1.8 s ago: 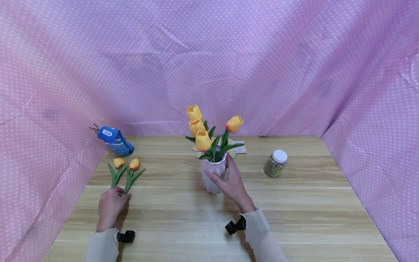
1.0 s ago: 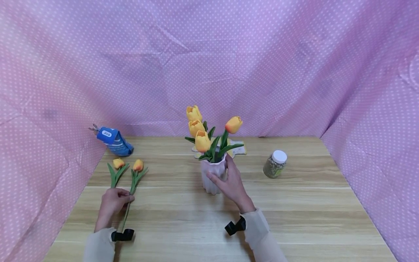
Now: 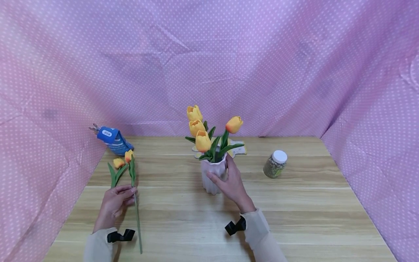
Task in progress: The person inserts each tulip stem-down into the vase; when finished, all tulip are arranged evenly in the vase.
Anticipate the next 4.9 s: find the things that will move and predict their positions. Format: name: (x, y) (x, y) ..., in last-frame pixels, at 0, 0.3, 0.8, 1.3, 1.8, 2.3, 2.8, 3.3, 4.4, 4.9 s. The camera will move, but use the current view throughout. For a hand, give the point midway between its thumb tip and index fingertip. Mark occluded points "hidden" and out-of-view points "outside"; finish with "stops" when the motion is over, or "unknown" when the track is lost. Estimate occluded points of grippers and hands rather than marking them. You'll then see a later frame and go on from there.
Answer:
yellow-orange tulip: (132, 175) (129, 173) (121, 172) (113, 170) (108, 167) (108, 166) (108, 161) (112, 154) (132, 142) (136, 142)
left hand: (131, 189) (128, 187) (125, 183) (120, 177) (117, 170) (116, 168) (116, 163) (121, 155) (142, 144) (148, 143)

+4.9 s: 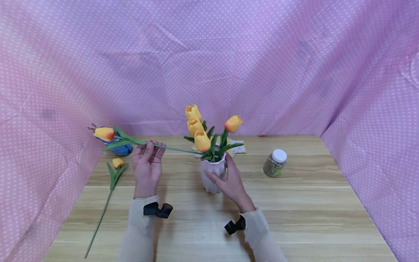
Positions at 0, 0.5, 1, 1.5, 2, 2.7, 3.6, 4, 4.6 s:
yellow-orange tulip: (134, 142) (138, 139) (136, 140) (139, 140) (154, 144) (173, 143) (179, 141) (178, 141) (188, 145)
left hand: (147, 143) (152, 140) (154, 141) (157, 142) (172, 146) (189, 150) (170, 146) (149, 138) (168, 145)

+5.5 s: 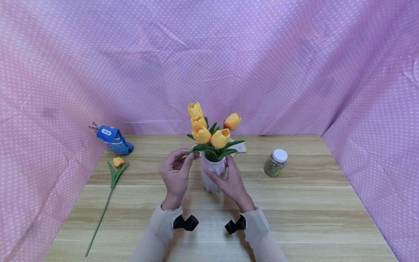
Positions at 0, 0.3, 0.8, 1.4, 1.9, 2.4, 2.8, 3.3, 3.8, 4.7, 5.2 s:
left hand: (189, 152) (183, 153) (170, 155) (128, 157) (107, 166) (104, 177) (104, 183) (105, 192) (105, 195) (116, 193) (115, 187)

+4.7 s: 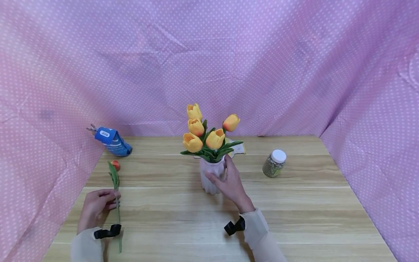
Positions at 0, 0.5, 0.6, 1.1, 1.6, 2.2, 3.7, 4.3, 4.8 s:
yellow-orange tulip: (116, 181) (114, 178) (115, 178) (116, 175) (116, 173) (110, 172) (116, 156) (125, 151) (126, 148)
left hand: (114, 195) (114, 188) (114, 188) (117, 186) (121, 182) (117, 176) (125, 160) (138, 153) (142, 149)

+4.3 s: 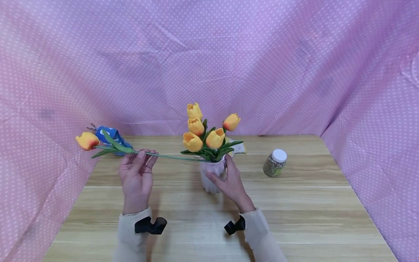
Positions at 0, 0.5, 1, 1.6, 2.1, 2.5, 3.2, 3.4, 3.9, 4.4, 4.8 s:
yellow-orange tulip: (125, 151) (126, 148) (128, 151) (148, 149) (155, 148) (161, 146) (168, 143) (172, 145) (171, 144) (170, 144) (174, 143)
left hand: (138, 152) (142, 149) (150, 151) (170, 152) (178, 152) (183, 151) (190, 151) (192, 152) (170, 150) (137, 149) (146, 149)

